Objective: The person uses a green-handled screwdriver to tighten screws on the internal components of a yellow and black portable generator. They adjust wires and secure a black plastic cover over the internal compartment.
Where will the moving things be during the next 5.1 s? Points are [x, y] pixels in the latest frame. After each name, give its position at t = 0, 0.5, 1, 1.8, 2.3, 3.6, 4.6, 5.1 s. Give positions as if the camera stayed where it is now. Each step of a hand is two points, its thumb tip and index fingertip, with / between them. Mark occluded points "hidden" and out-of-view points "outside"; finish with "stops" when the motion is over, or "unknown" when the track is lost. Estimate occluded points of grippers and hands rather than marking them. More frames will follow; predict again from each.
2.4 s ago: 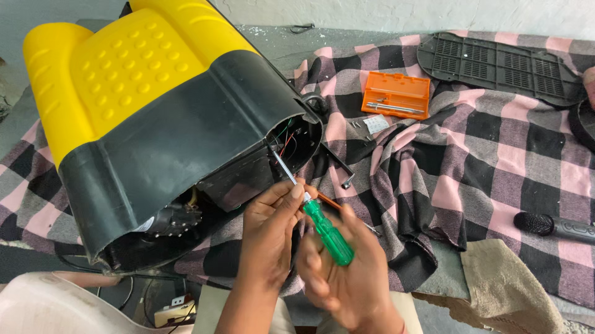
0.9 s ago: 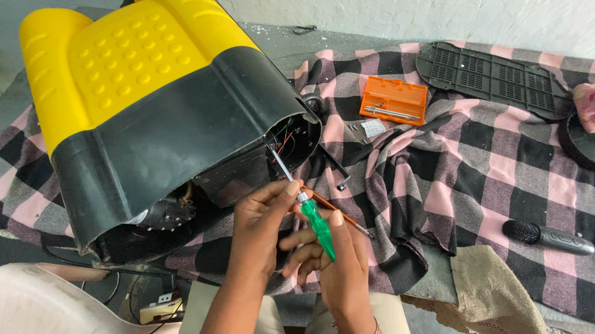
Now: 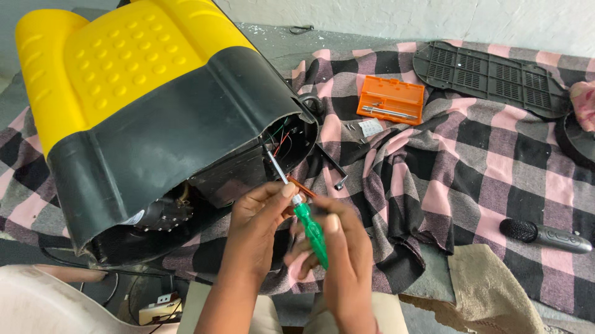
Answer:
green-handled screwdriver: [302, 211] [312, 206] [312, 202] [361, 184] [359, 183] stops
yellow and black generator: [161, 117] [161, 117] [161, 117] [191, 102] [208, 93] [215, 88] [220, 89] [222, 86]
left hand: [287, 188]/[295, 192] [280, 183]/[288, 180] [248, 180]/[254, 175] [275, 152]/[182, 157] [276, 161]/[197, 152] [278, 167]/[201, 150] [270, 176]/[209, 149] [277, 171]/[208, 144]
right hand: [335, 219]/[315, 201] [312, 224]/[319, 216] [315, 216]/[326, 201] [380, 194]/[384, 182] [384, 189]/[385, 180] [299, 166]/[300, 166] [299, 174]/[300, 176] [299, 176]/[294, 181]

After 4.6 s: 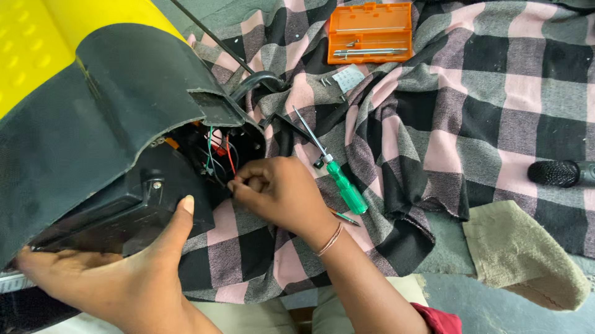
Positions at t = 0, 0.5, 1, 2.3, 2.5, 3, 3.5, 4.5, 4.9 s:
yellow and black generator: [51, 109] [35, 110] [31, 109] [34, 123] [37, 121] [26, 124] [31, 124] [37, 115] [39, 112]
left hand: [185, 207]/[42, 212] [183, 204]/[26, 212] [182, 202]/[19, 207] [180, 179]/[19, 206] [182, 177]/[13, 210] [181, 176]/[23, 216] [151, 187]/[3, 218] [150, 187]/[2, 213] [158, 183]/[5, 199]
right hand: [234, 191]/[240, 189] [234, 193]/[233, 198] [224, 189]/[220, 192] [214, 206]/[217, 177] [198, 230]/[210, 185] [194, 204]/[216, 191] [192, 215]/[208, 197] [156, 158]/[157, 145] [164, 157]/[171, 148]

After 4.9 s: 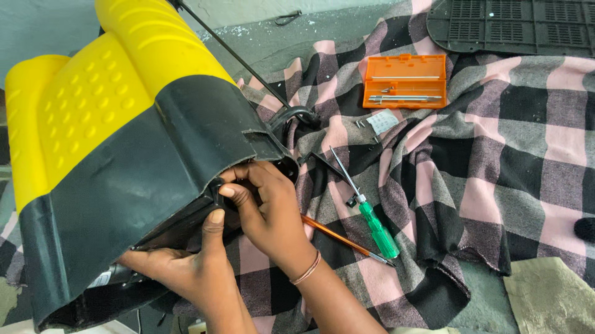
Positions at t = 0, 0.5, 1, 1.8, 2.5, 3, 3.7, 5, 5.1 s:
green-handled screwdriver: [365, 208] [365, 208] [365, 208] [365, 208] [352, 243] [302, 267] [292, 261] [288, 257] [283, 261]
yellow and black generator: [131, 150] [130, 152] [131, 154] [123, 159] [116, 155] stops
left hand: [218, 210]/[101, 220] [215, 209]/[106, 222] [218, 201]/[104, 224] [207, 199]/[86, 240] [204, 199]/[77, 242] [207, 202]/[84, 239] [204, 203]/[81, 243] [207, 204]/[86, 248] [201, 205]/[82, 244]
right hand: [221, 187]/[227, 180] [224, 184]/[224, 180] [222, 180]/[225, 178] [279, 222]/[289, 214] [387, 286]/[407, 259] [325, 310]/[339, 290] [304, 306]/[321, 285] [295, 299]/[314, 280] [293, 302]/[307, 281]

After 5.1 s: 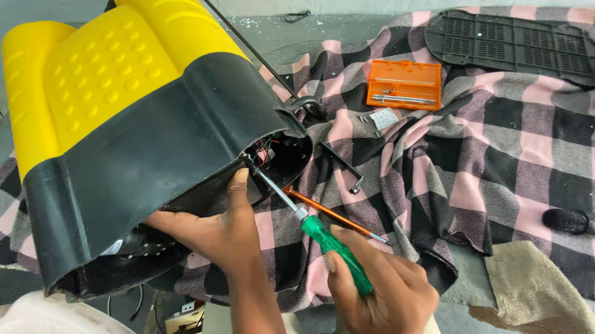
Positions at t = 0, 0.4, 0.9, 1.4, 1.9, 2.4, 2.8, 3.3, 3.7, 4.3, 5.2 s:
green-handled screwdriver: [311, 225] [289, 245] [284, 250] [277, 252] [285, 245] [266, 259] [267, 257] [278, 254] [280, 259] [291, 248] [310, 236]
left hand: [244, 169]/[129, 193] [228, 216]/[176, 192] [259, 224]/[273, 202] [251, 192]/[274, 195] [239, 229]/[285, 201] [255, 220]/[273, 231] [252, 233]/[275, 209] [274, 227]/[277, 200] [264, 260]/[276, 187] [282, 228]/[271, 184] [317, 231]/[310, 203]
right hand: [332, 250]/[344, 234] [283, 280]/[300, 241] [318, 266]/[268, 258] [305, 332]/[323, 302] [326, 318]/[329, 307] outside [316, 298]/[324, 323] [292, 333]/[327, 269] [306, 311]/[319, 239] [309, 328]/[337, 301] [312, 319]/[330, 286]

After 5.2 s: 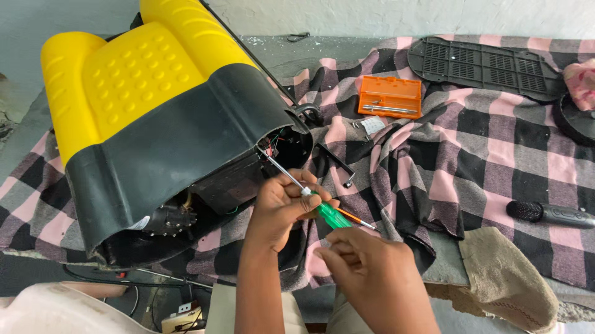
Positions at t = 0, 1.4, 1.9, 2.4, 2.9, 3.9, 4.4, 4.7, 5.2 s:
green-handled screwdriver: [316, 201] [321, 193] [319, 193] [320, 192] [318, 192] [294, 209] [299, 203] [300, 203] [297, 206]
left hand: [321, 198]/[315, 179] [288, 149]/[284, 142] [279, 141]/[287, 145] [284, 141]/[288, 141] [294, 173]/[281, 157] [293, 202]/[296, 207] [294, 214]/[310, 198] [306, 203]/[304, 198] [286, 211]/[305, 184]
right hand: [319, 258]/[332, 236] [351, 227]/[348, 194] [348, 227]/[347, 194] [350, 227]/[348, 192] [348, 226]/[345, 194] [311, 263]/[333, 245] [335, 234]/[321, 210] [315, 253]/[335, 208] [320, 235]/[301, 249]

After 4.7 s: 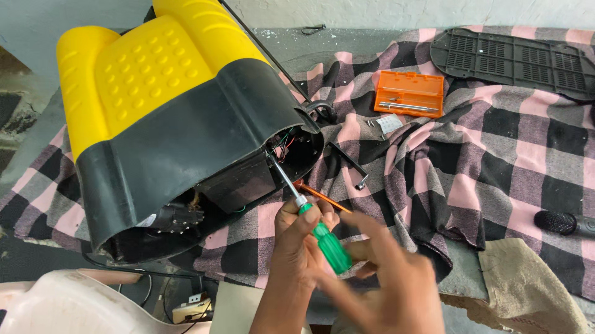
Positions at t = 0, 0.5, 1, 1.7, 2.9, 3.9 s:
green-handled screwdriver: [308, 212] [304, 214] [297, 213] [293, 217] [301, 216] [303, 216]
left hand: [314, 211]/[312, 205] [291, 221]/[313, 191] [290, 223]/[298, 199] [289, 226]/[315, 202] [299, 225]/[307, 208] [315, 219]/[316, 211]
right hand: [322, 267]/[344, 219] [328, 245]/[308, 259] [305, 282]/[334, 242] [309, 249]/[292, 278] [316, 278]/[329, 241] [311, 255]/[316, 252]

